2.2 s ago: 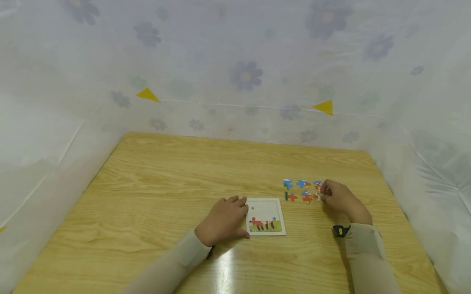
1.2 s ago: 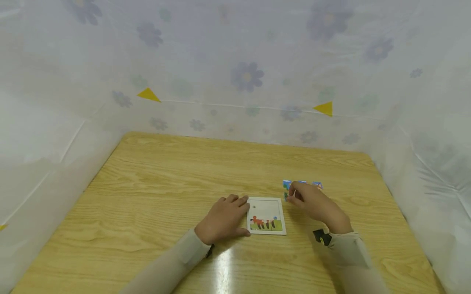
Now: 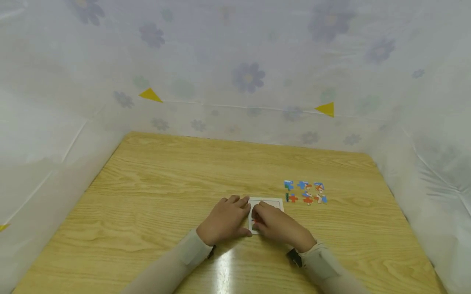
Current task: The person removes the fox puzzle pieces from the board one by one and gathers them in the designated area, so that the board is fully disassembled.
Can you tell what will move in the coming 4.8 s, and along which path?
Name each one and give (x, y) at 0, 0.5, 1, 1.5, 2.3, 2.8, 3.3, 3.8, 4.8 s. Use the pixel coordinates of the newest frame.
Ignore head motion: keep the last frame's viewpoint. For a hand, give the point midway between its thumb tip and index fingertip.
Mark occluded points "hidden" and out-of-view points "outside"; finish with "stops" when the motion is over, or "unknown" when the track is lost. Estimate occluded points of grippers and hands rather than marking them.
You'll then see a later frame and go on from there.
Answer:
orange and green corner puzzle piece: (255, 223) (254, 222) (254, 221) (256, 222) (287, 205) (293, 203) (294, 205) (294, 207) (293, 209)
right hand: (256, 223) (256, 223) (256, 222) (256, 222) (287, 203) (295, 201) (294, 204) (294, 208) (295, 201)

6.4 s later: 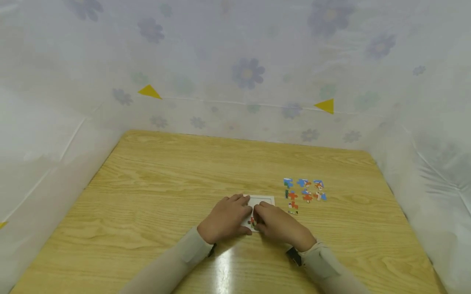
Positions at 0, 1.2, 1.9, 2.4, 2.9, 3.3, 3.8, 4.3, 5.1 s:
white square puzzle board: (258, 213) (258, 213) (255, 214) (252, 214) (252, 214) (252, 214) (252, 214) (249, 213) (246, 214)
puzzle piece with fox legs: (253, 222) (252, 222) (253, 220) (259, 216) (274, 205) (288, 198) (305, 198) (309, 205) (306, 207)
right hand: (258, 224) (256, 224) (257, 220) (261, 214) (275, 206) (291, 199) (309, 196) (311, 203) (310, 207)

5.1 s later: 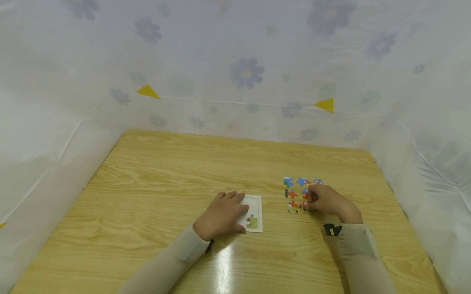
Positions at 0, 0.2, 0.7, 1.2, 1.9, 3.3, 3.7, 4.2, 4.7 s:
green corner puzzle piece: (252, 222) (252, 222) (252, 222) (252, 222) (252, 222) (253, 221) (254, 222) (262, 214) (305, 200)
right hand: (309, 206) (310, 206) (296, 195) (279, 196) (260, 218) (260, 221) (260, 220) (269, 212) (307, 194)

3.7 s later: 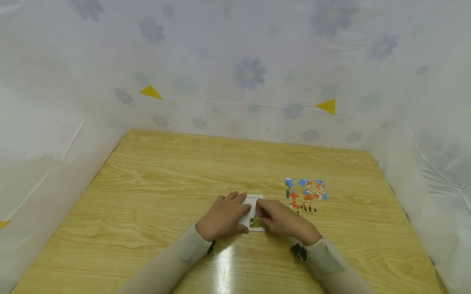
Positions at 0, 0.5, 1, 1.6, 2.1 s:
green corner puzzle piece: (255, 221) (264, 213) (306, 200) (324, 205) (326, 209)
right hand: (261, 220) (270, 212) (308, 194) (329, 201) (327, 206)

